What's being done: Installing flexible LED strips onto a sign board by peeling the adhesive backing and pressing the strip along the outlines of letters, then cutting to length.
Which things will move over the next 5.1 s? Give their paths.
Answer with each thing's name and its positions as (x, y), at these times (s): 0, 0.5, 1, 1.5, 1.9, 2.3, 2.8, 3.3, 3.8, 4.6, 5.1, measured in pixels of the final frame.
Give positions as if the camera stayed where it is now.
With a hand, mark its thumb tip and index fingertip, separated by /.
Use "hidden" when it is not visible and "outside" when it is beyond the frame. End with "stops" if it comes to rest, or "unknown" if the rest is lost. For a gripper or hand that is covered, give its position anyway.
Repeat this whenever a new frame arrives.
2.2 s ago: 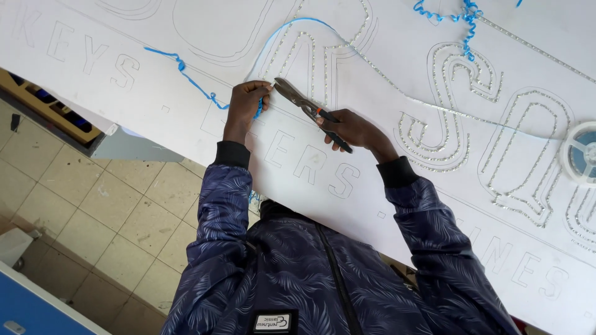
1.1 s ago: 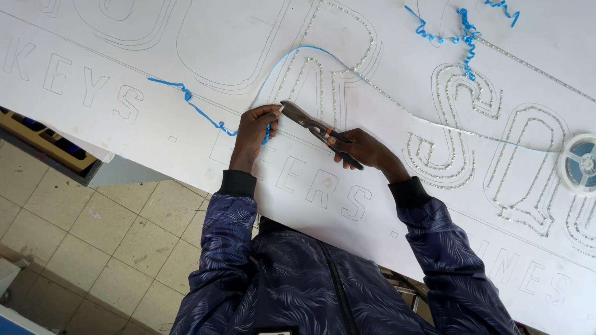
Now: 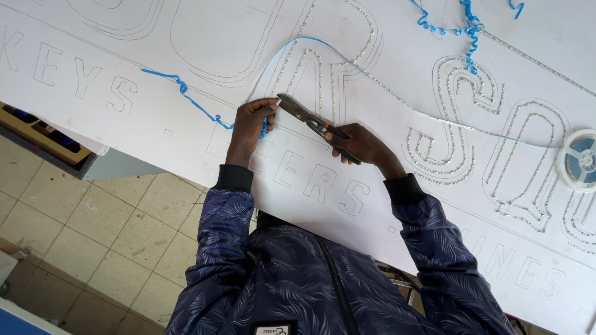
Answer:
metal snips with black and orange handles: (317, 124) (315, 124) (344, 116) (375, 122) (376, 148) (380, 151) (389, 155) (389, 157) (393, 159) (390, 159) (400, 160)
curly blue backing ribbon: (196, 104) (195, 104) (188, 99) (190, 102) (191, 102) (187, 97) (184, 101) (184, 102) (184, 97) (188, 99) (190, 101)
left hand: (275, 107)/(278, 102) (274, 108)/(277, 102) (269, 96)/(271, 90) (280, 97)/(270, 74) (281, 104)/(274, 81) (276, 102)/(274, 85) (270, 107)/(273, 98) (265, 103)/(270, 96) (267, 106)/(270, 96) (265, 106)/(266, 93) (265, 104)/(263, 95)
right hand: (324, 138)/(331, 150) (325, 140)/(328, 148) (344, 138)/(340, 136) (360, 144)/(364, 133) (350, 156)/(358, 147) (351, 158)/(360, 146) (355, 162)/(364, 149) (353, 164)/(362, 149) (356, 163)/(365, 148) (358, 163)/(363, 148) (371, 172)/(375, 157)

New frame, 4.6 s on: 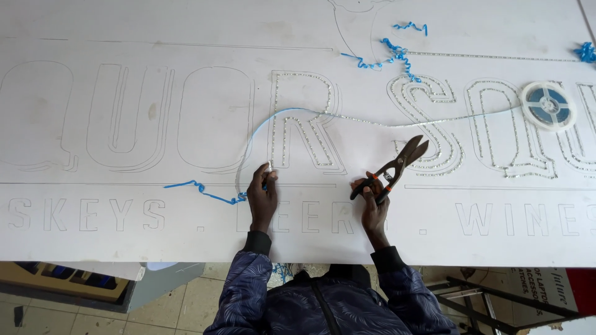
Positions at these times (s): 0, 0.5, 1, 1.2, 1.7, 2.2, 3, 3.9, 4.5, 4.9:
metal snips with black and orange handles: (391, 171) (400, 169) (478, 173) (477, 169) (480, 174) stops
flexible LED strip: (322, 114) (326, 115) (342, 114) (344, 118) (344, 116) (335, 115) (314, 120) (315, 117) stops
curly blue backing ribbon: (209, 195) (209, 195) (289, 196) (305, 200) (321, 205) (326, 205) (297, 220) (214, 165) (237, 175) (237, 175)
curly blue backing ribbon: hidden hidden hidden hidden hidden hidden hidden (304, 221) (322, 183) (336, 184)
left hand: (271, 173)/(268, 164) (271, 173)/(267, 166) (372, 196)/(367, 187) (399, 192)/(395, 183) (423, 212)/(425, 185) (343, 195)/(330, 177) (290, 205)/(287, 176) (142, 157)/(141, 154) (276, 175)/(274, 155) (220, 183)/(197, 159)
right hand: (367, 186)/(365, 173) (382, 189)/(378, 176) (469, 195)/(498, 183) (464, 193)/(495, 176) (421, 201)/(411, 195) (389, 211)/(375, 199) (305, 221)/(298, 219) (316, 216)/(311, 213) (330, 195)/(327, 191) (340, 197)/(339, 192)

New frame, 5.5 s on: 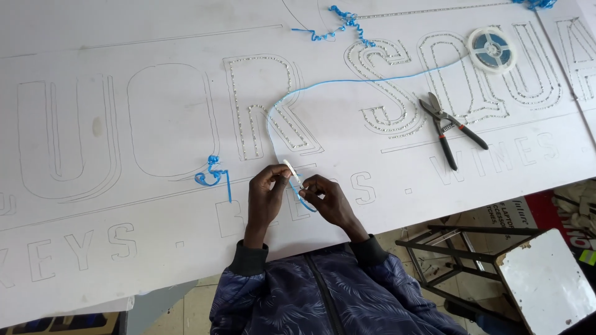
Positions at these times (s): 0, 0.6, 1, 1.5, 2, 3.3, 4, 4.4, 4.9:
flexible LED strip: (298, 91) (293, 94) (295, 93) (401, 180) (425, 199) (373, 193) (366, 194) stops
curly blue backing ribbon: (298, 194) (299, 181) (330, 178) (466, 159) (421, 133) (373, 161) stops
left hand: (289, 172)/(293, 168) (296, 187)/(296, 187) (309, 193)/(308, 191) (248, 170)/(243, 171) (351, 162)/(347, 156) (282, 153)/(281, 146) (298, 149)/(286, 142) stops
right hand: (302, 194)/(303, 188) (301, 181)/(291, 191) (332, 179)/(328, 178) (528, 151)/(533, 162) (375, 169)/(374, 141) (332, 151)/(333, 154) (319, 151)/(319, 153) (319, 151)/(318, 152) (327, 148)/(325, 141)

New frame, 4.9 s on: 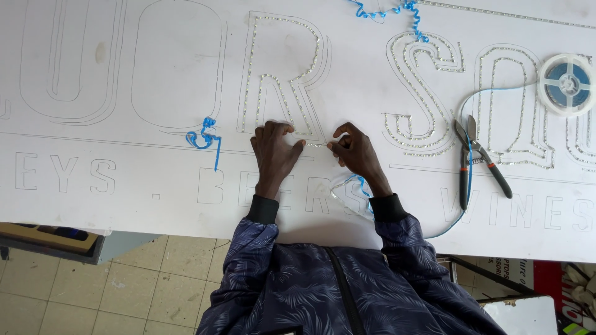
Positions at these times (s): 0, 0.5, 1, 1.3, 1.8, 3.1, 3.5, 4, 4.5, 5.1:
flexible LED strip: (354, 211) (351, 210) (353, 212) (354, 210) (355, 208) (357, 205) (356, 205) (357, 206) (357, 202) (372, 173)
curly blue backing ribbon: (360, 184) (360, 184) (360, 184) (360, 184) (360, 184) (360, 184) (360, 184) (360, 184) (360, 184) (395, 194)
left hand: (304, 144)/(292, 133) (311, 155)/(321, 143) (333, 171)/(326, 148) (324, 147)/(326, 144) (325, 151)/(327, 144) (322, 150)/(330, 145) (320, 153)/(328, 148) (319, 155)/(327, 149) (323, 147)/(326, 143) (325, 137)/(328, 135)
right hand: (333, 147)/(334, 138) (330, 145)/(333, 141) (331, 144)/(333, 142) (340, 149)/(336, 143) (335, 139)/(330, 139) (326, 137)/(322, 131) (328, 133)/(322, 131) (327, 133)/(322, 127) (339, 152)/(337, 127) (378, 198)/(372, 183)

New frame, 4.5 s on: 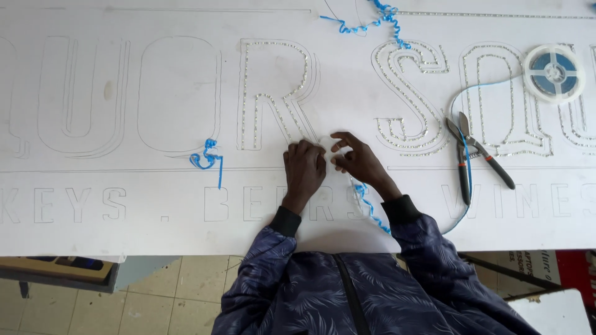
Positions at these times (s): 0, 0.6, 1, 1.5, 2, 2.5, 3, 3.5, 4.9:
flexible LED strip: (358, 205) (369, 175) (360, 93) (371, 108) (372, 112) (391, 121) (422, 137) (422, 142) (390, 163)
curly blue backing ribbon: (369, 206) (392, 192) (385, 110) (390, 126) (374, 114) (400, 121) (454, 136) (434, 135) (381, 137)
left hand: (319, 155)/(321, 151) (320, 145)/(323, 143) (323, 142)/(322, 142) (323, 137)/(322, 137) (322, 136)/(322, 139) (320, 135)/(321, 139) (322, 137)/(319, 138) (324, 124)/(325, 117) (313, 107)/(315, 105)
right hand: (334, 158)/(330, 135) (379, 199)/(371, 185) (395, 73)/(372, 70) (391, 101)/(386, 88) (373, 113)/(375, 105) (404, 110)/(403, 107) (518, 145)/(545, 138) (353, 166)/(358, 149) (429, 197)/(434, 202)

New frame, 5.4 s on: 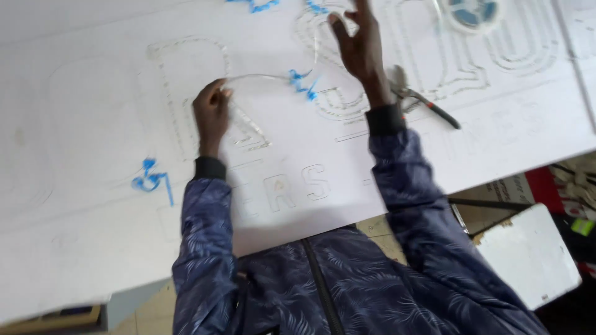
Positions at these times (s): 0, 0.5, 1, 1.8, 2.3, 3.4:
flexible LED strip: (303, 74) (286, 67) (284, 67) (285, 69) (287, 66) (295, 61)
curly blue backing ribbon: (303, 86) (266, 96) stops
left hand: (227, 90)/(226, 80) (219, 85)/(221, 86) (215, 87)/(220, 88) (217, 87)/(219, 88) (219, 85)/(218, 86) (227, 98)/(215, 76)
right hand: (344, 20)/(345, 6) (287, 129)/(285, 112) (264, 155)/(259, 137) (245, 142)/(239, 118) (231, 126)/(229, 105) (224, 93)/(218, 85)

